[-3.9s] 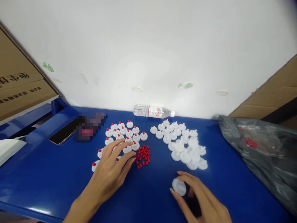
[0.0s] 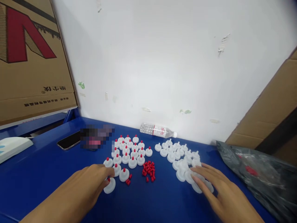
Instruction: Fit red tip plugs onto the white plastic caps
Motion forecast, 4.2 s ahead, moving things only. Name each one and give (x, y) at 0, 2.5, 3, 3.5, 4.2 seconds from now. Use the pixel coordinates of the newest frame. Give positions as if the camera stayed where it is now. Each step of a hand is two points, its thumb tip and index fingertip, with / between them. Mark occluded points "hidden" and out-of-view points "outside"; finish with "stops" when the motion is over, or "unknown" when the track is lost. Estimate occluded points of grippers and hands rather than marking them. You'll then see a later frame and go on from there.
white plastic cap: (110, 185) (114, 180) hidden hidden hidden
white plastic cap: hidden (168, 200) (130, 194) (119, 189) hidden
white plastic cap: hidden (182, 171) (180, 171) (176, 188) (176, 187)
red tip plug: hidden (157, 192) (128, 188) hidden hidden
left hand: (107, 177)/(111, 182) (154, 190)/(158, 199) (126, 190)/(130, 197) (116, 183)/(122, 187) (123, 175)/(125, 186)

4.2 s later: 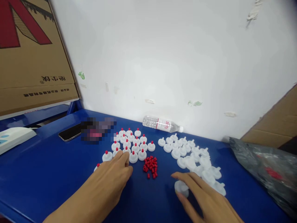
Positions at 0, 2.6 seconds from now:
left hand: (122, 170)/(124, 182) (120, 175)/(128, 173)

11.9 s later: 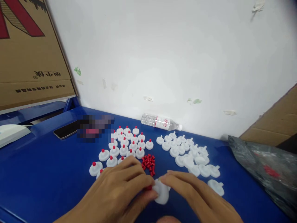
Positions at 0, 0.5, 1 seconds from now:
white plastic cap: (161, 192) (161, 186) (146, 198)
red tip plug: (149, 187) (163, 181) (147, 194)
left hand: (155, 188)/(153, 194) (133, 183)/(137, 189) (139, 182)/(146, 175)

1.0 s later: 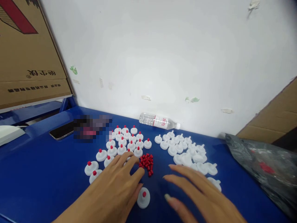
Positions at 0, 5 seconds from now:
left hand: (136, 182)/(144, 174) (165, 199)/(163, 191)

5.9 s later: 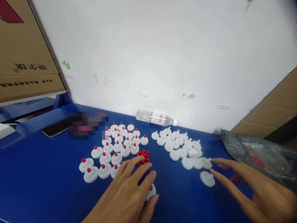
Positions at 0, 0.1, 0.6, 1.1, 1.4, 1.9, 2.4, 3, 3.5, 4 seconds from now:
white plastic cap: (151, 192) (151, 192) (153, 192) (152, 196) (149, 192) (143, 182) (141, 187) stops
white plastic cap: (207, 178) (207, 178) (204, 182) (185, 185) (183, 186) (180, 188) (168, 183) (168, 189) (167, 185) (164, 186)
left hand: (153, 191)/(156, 177) (152, 191)/(157, 178) (152, 192)/(156, 182) (158, 201)/(164, 198) (152, 193)/(162, 191) (144, 186)/(154, 184) (158, 190)/(159, 185) (148, 185)/(163, 184) (154, 188)/(160, 187) (159, 207)/(167, 196)
right hand: (215, 175)/(216, 160) (216, 180)/(217, 166) (206, 187)/(201, 179) (185, 187)/(181, 182) (184, 187)/(180, 185) (182, 193)/(179, 189) (172, 189)/(163, 176) (167, 192)/(161, 180) (168, 194)/(157, 171) (165, 197)/(153, 171)

